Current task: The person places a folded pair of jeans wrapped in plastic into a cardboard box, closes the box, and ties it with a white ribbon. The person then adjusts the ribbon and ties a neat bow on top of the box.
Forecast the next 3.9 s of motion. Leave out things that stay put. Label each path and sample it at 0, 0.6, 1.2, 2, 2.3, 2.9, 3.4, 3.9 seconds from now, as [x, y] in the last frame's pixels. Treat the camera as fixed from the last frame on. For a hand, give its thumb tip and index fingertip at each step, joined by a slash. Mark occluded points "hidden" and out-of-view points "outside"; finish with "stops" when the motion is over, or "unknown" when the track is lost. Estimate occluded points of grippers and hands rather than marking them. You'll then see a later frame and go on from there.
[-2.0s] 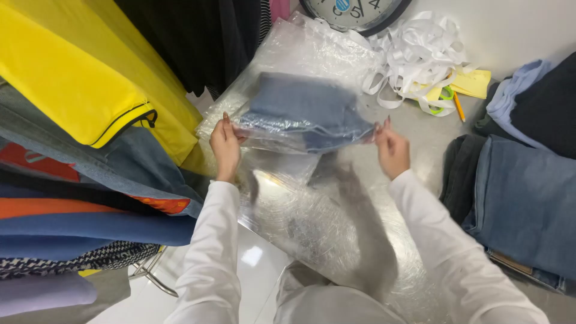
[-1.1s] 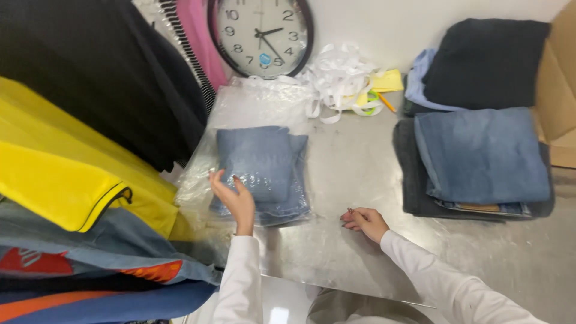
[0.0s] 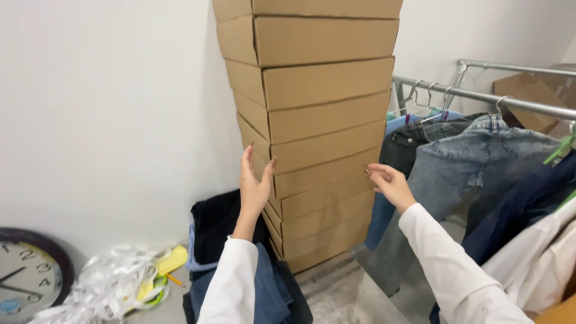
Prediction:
brown cardboard box with hinged lid: hidden outside outside [190, 117] [115, 290] outside outside outside
left hand: [272, 164]/[249, 146] [303, 48]/[251, 5] outside [93, 277]/[40, 275] outside outside outside outside
right hand: [368, 173]/[368, 164] [375, 31]/[408, 17] [404, 1]/[399, 6] [335, 125]/[323, 120] [274, 270]/[274, 243] [246, 315]/[247, 305] [239, 311]/[245, 301] outside

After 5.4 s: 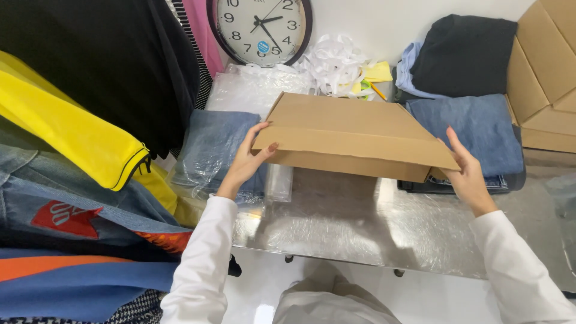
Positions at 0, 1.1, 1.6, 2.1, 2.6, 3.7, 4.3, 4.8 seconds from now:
folded blue jeans in clear plastic bag: [216, 153] [216, 153] [216, 153] [216, 153] [216, 153] [223, 152] [304, 105] [342, 169]
brown cardboard box with hinged lid: [347, 135] [349, 121] [355, 109] [354, 106] [347, 109] stops
left hand: [275, 145]/[270, 126] [255, 31]/[269, 21] [303, 72]/[291, 46] [306, 70]/[297, 45] [197, 146]/[191, 146] [186, 179]/[189, 175] [241, 123]/[245, 119] [298, 151]/[305, 153]
right hand: [438, 160]/[451, 128] [485, 74]/[486, 53] [425, 84]/[430, 67] [423, 86]/[431, 67] [347, 77]/[353, 53] [222, 104]/[238, 107] [356, 85]/[371, 94] [385, 177]/[390, 179]

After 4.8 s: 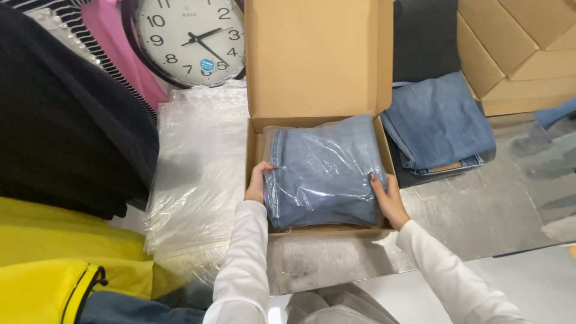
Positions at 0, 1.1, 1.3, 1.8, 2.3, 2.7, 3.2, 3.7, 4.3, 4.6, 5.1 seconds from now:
folded blue jeans in clear plastic bag: [324, 176] [317, 190] [317, 190] [317, 190] [317, 190] hidden hidden hidden hidden hidden hidden
brown cardboard box with hinged lid: [320, 112] [312, 116] [315, 117] [330, 120] [321, 174] [318, 169] [336, 153] [330, 112] [336, 133] [331, 175] [325, 180]
left hand: [273, 166]/[280, 166] [244, 81]/[241, 76] [243, 89]/[241, 80] [240, 117]/[202, 83] [228, 192]/[232, 189] [252, 224]/[247, 213] [238, 155]/[240, 138] [228, 97]/[224, 80] [219, 131]/[240, 140] [264, 202]/[256, 201] [258, 199]/[249, 193]
right hand: [371, 176]/[376, 175] [383, 86]/[385, 96] [387, 95]/[391, 103] [439, 107]/[477, 59] [440, 176]/[424, 176] [405, 205]/[394, 202] [459, 138]/[436, 117] [460, 90]/[430, 64] [446, 105]/[414, 114] [417, 186]/[408, 177] [395, 199]/[397, 189]

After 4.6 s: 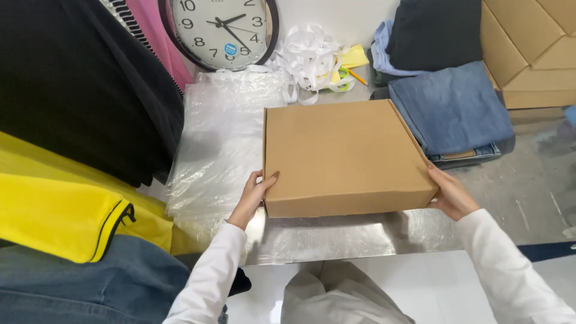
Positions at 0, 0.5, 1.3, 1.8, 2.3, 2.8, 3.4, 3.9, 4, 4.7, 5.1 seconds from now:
long white ribbon: hidden hidden [353, 92] [357, 77] [386, 91] [412, 108] [377, 122] [402, 96] [409, 96] [417, 96] [458, 117]
left hand: [276, 175]/[269, 175] [271, 175]/[263, 171] [329, 102]/[333, 103] [330, 71]/[361, 77] [327, 60]/[334, 60] [308, 57]/[316, 62] [348, 81]/[355, 85] [295, 59]/[302, 60] [298, 67]/[295, 64] [257, 32]/[259, 26] [310, 60]/[285, 60]
right hand: [429, 168]/[420, 160] [407, 184]/[410, 177] [354, 97]/[350, 83] [357, 73]/[351, 72] [434, 98]/[431, 100] [521, 128]/[526, 131] [368, 100]/[363, 111] [453, 107]/[460, 117] [484, 105]/[490, 115] [520, 93]/[511, 105] [566, 106]/[566, 102]

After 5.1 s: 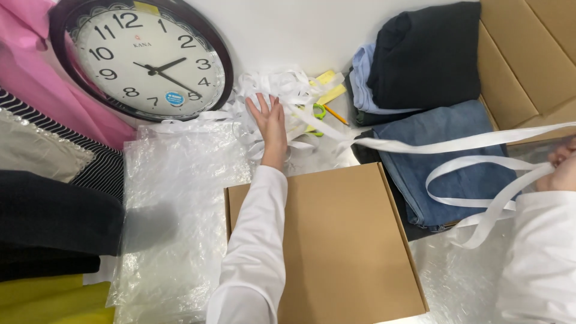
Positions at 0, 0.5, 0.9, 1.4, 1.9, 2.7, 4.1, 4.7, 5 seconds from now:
long white ribbon: [450, 146] [471, 163] [445, 200] [394, 192] [403, 204] [402, 185] [385, 165] [378, 164] [373, 164]
yellow paper note with handwriting: [304, 119] [304, 119] [304, 119] [304, 119] [304, 119] [304, 119] [297, 100] [359, 73] [344, 73]
left hand: [276, 102]/[246, 99] [428, 154]/[457, 186] [348, 119]/[357, 123] [398, 177]/[400, 189] [355, 148]/[383, 169] [310, 126]/[316, 120] [278, 103]/[273, 104] [341, 73]/[340, 79] [329, 79]/[327, 84]
right hand: [572, 141]/[574, 139] [500, 175]/[491, 182] [522, 232]/[518, 248] [395, 159]/[389, 166] [405, 150]/[402, 176] [485, 159]/[467, 161] [398, 140]/[380, 153] [383, 138]/[364, 150] [378, 141]/[360, 154]

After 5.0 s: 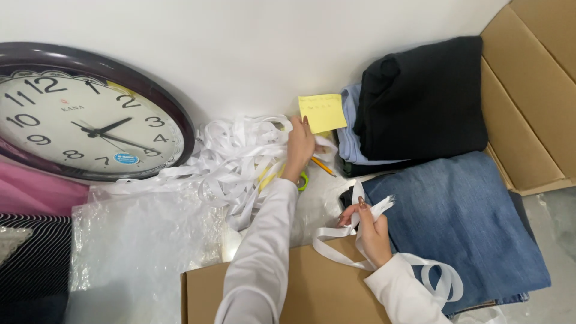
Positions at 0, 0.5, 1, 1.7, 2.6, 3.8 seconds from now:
long white ribbon: [356, 229] [343, 226] [350, 226] outside outside outside
yellow paper note with handwriting: [322, 112] [310, 126] stops
left hand: [305, 120]/[305, 125] [299, 132]/[301, 137] [325, 160]/[332, 169] [312, 267]/[352, 267] outside [172, 323]/[157, 322]
right hand: [360, 202]/[340, 216] [345, 202]/[328, 217] [361, 197]/[344, 217] [298, 306]/[312, 312] outside outside

